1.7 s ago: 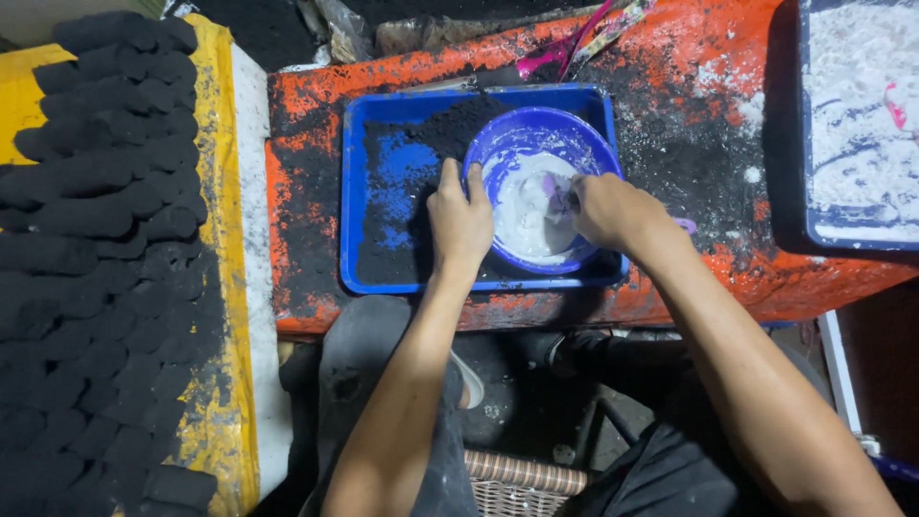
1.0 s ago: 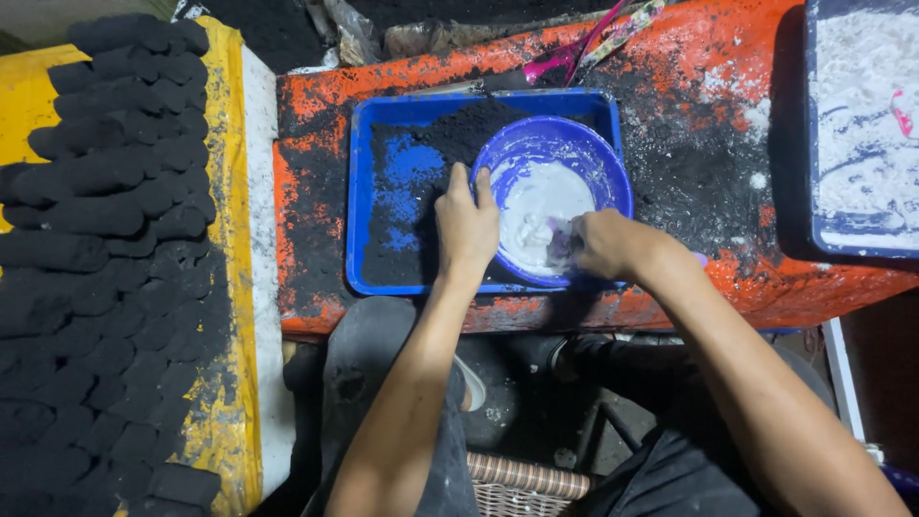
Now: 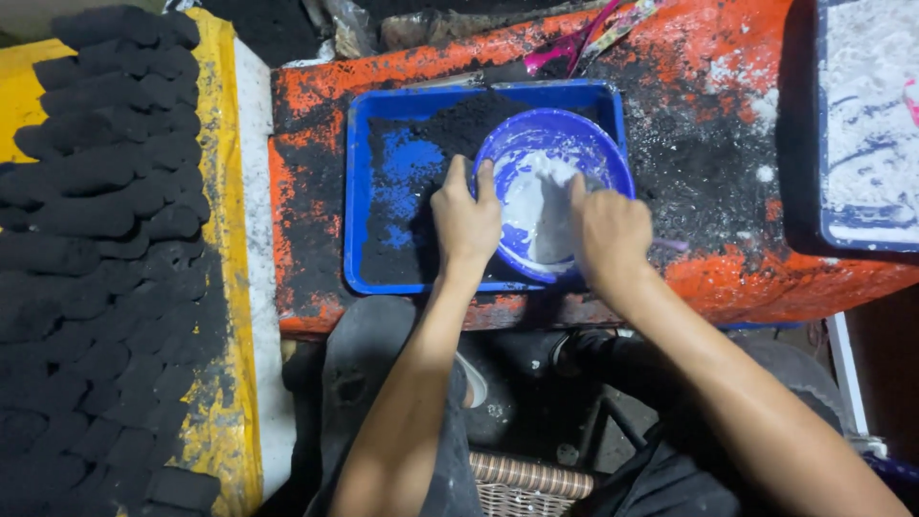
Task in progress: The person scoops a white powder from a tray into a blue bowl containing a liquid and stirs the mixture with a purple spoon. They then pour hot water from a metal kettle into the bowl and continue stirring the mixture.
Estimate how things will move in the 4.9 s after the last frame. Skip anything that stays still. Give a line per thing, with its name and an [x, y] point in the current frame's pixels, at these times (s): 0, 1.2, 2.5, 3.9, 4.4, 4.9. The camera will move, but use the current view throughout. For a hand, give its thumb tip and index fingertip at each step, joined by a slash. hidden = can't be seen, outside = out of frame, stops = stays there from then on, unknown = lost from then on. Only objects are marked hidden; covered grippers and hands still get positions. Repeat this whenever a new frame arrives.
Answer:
round blue plastic bowl: [553, 194] [558, 200] [545, 207] stops
purple plastic spoon: [606, 230] [614, 225] [640, 219] [610, 243] [600, 244] [587, 252]
right hand: [592, 207]/[578, 184] [598, 210]/[583, 179] [616, 206]/[612, 194] [608, 243]/[613, 249] [600, 246]/[606, 252] [566, 255]/[575, 262]

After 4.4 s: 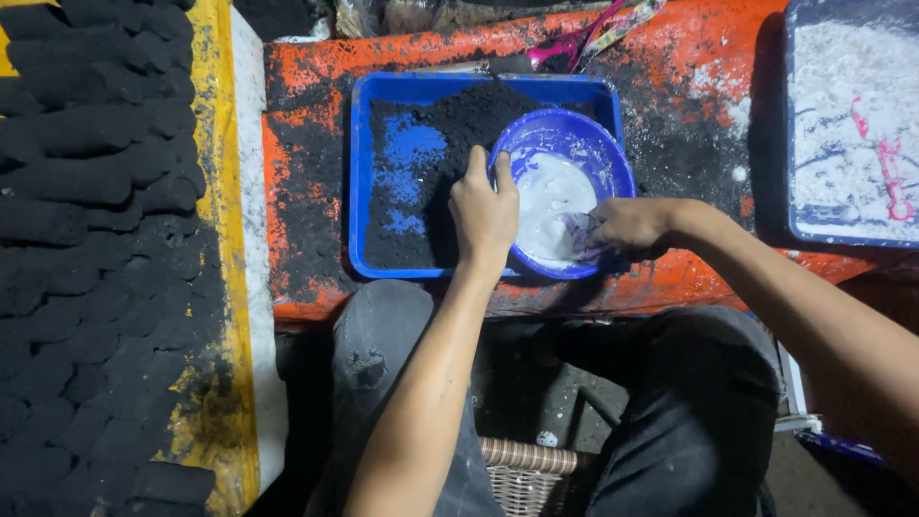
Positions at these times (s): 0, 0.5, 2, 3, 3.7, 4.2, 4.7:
purple plastic spoon: [595, 234] [588, 240] [644, 172] [618, 176] [610, 169] [603, 167] [624, 160]
right hand: [595, 235]/[599, 242] [570, 242]/[576, 249] [624, 182]/[626, 165] [602, 168]/[596, 171] [602, 163]/[604, 185] [592, 165]/[591, 167] [598, 155]/[594, 160]

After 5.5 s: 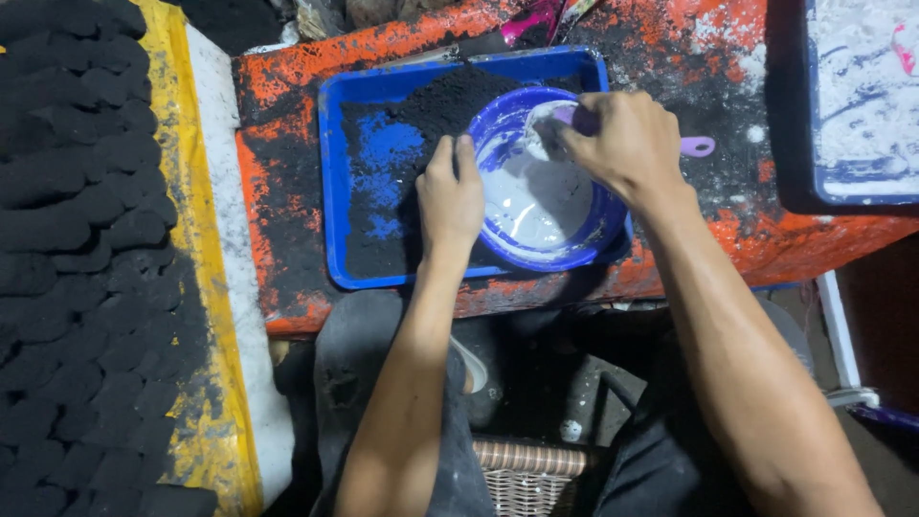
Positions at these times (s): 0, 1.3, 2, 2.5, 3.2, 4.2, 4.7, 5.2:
purple plastic spoon: [603, 135] [595, 119] [616, 115] [603, 120] [602, 130] [625, 137] [574, 169] [558, 228]
left hand: [461, 141]/[470, 159] [464, 139]/[472, 162] [463, 139]/[470, 151] [466, 138]/[456, 135] [466, 139]/[463, 147] [467, 138]/[469, 152] [466, 137]/[454, 137] [469, 137]/[456, 137]
right hand: [550, 124]/[580, 133] [585, 137]/[593, 84] [557, 126]/[571, 103] [559, 124]/[581, 140] [550, 150]/[586, 147] [547, 153]/[582, 150] [555, 180]/[548, 162] [540, 209]/[535, 153]

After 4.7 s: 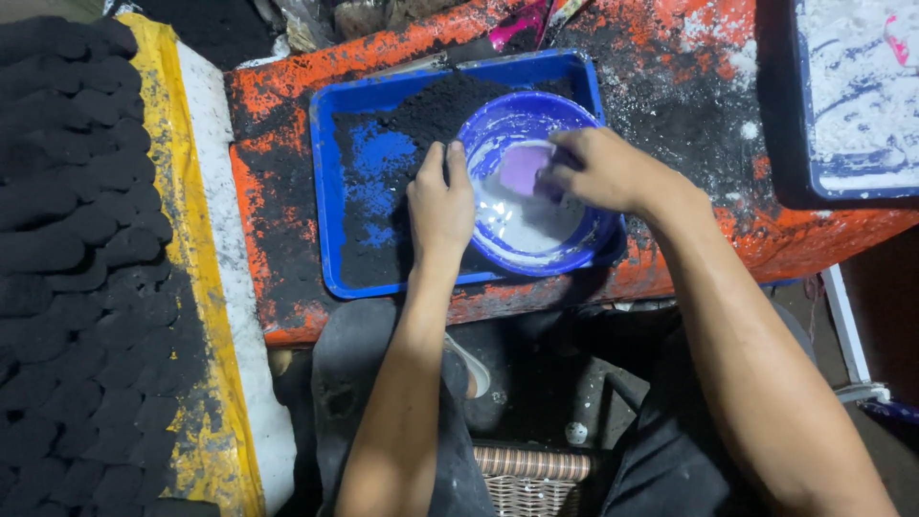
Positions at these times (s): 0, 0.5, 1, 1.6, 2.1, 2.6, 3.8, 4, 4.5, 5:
purple plastic spoon: [557, 175] [546, 233] [557, 242] stops
left hand: [455, 143]/[446, 143] [458, 143]/[447, 143] [457, 147]/[448, 147] [456, 147]/[447, 147] [454, 147]/[446, 147] [455, 147]/[447, 146] [452, 149]/[449, 146] [453, 148]/[448, 147] [449, 149]/[454, 165] [454, 148]/[453, 155]
right hand: [546, 183]/[540, 165] [533, 213]/[528, 156] [555, 185]/[546, 154] [492, 192]/[483, 186] [503, 200]/[497, 188] [527, 193]/[519, 142] [502, 209]/[477, 153] [519, 173]/[493, 127] [554, 109]/[509, 121] [578, 183]/[566, 149]

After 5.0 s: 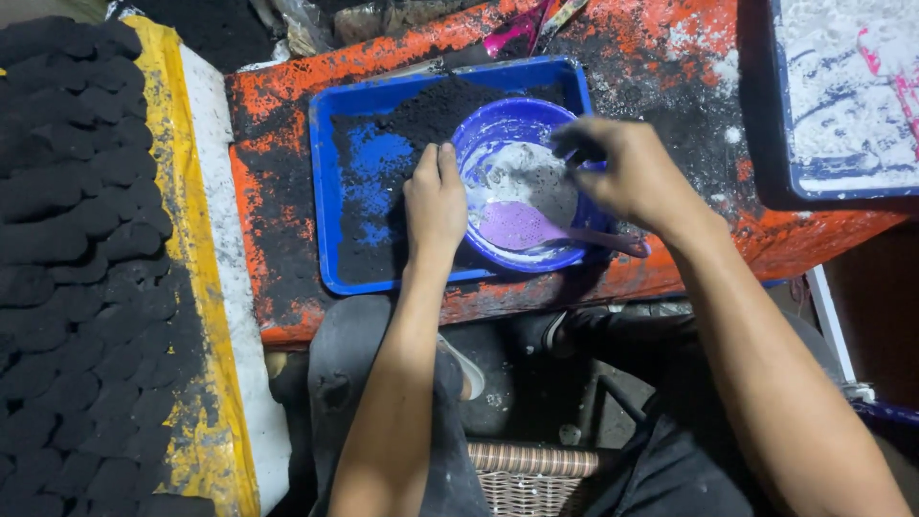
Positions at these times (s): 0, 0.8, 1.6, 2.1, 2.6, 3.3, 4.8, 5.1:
round blue plastic bowl: [528, 184] [526, 184] [525, 180] [530, 129] [530, 121] [520, 175] [508, 179] [509, 179]
purple plastic spoon: [554, 231] [556, 175] [567, 159] [601, 117] [643, 70] [564, 165] [577, 238] [549, 241]
left hand: [448, 147]/[447, 155] [455, 154]/[442, 152] [452, 154]/[445, 155] [449, 152]/[448, 163] [446, 157]/[442, 148] [442, 145]/[444, 159] [427, 151]/[431, 180] [430, 156]/[432, 182]
right hand: [567, 181]/[556, 148] [562, 193]/[554, 193] [563, 175]/[560, 179] [589, 138]/[600, 115] [625, 95]/[641, 53] [553, 178]/[527, 156] [552, 246]/[568, 246] [525, 243]/[536, 242]

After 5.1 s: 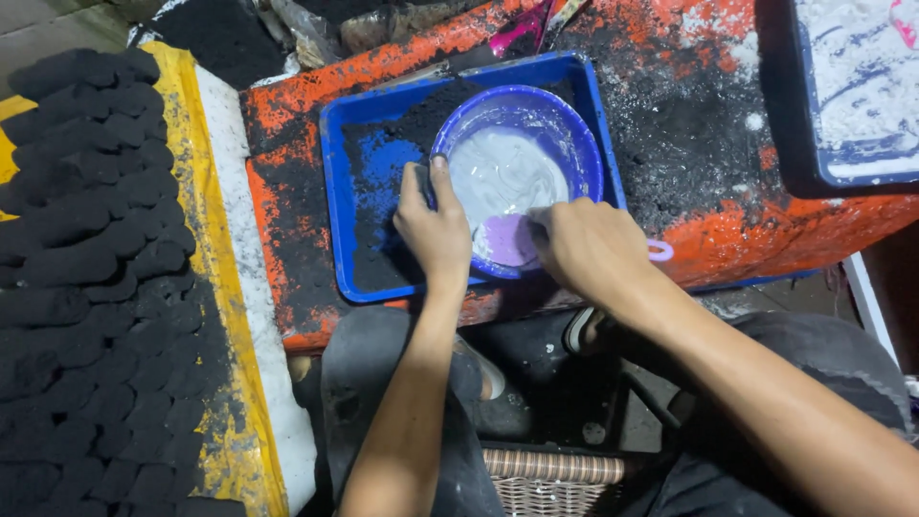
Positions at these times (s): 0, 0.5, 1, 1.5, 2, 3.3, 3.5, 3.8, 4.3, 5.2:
purple plastic spoon: [560, 243] [622, 187] [548, 235] [555, 234] [549, 192] stops
left hand: [436, 162]/[440, 188] [445, 152]/[448, 181] [437, 159]/[442, 187] [434, 156]/[440, 178] [437, 166]/[448, 184] [439, 157]/[450, 179] [437, 158]/[447, 173] [437, 157]/[451, 173] stops
right hand: [537, 245]/[548, 243] [607, 197]/[594, 167] [534, 237]/[541, 225] [543, 238]/[549, 228] [700, 89]/[681, 73] [852, 146]/[827, 138] [812, 140]/[829, 166] [808, 134]/[827, 181] [827, 138]/[835, 183] [829, 114]/[848, 175]

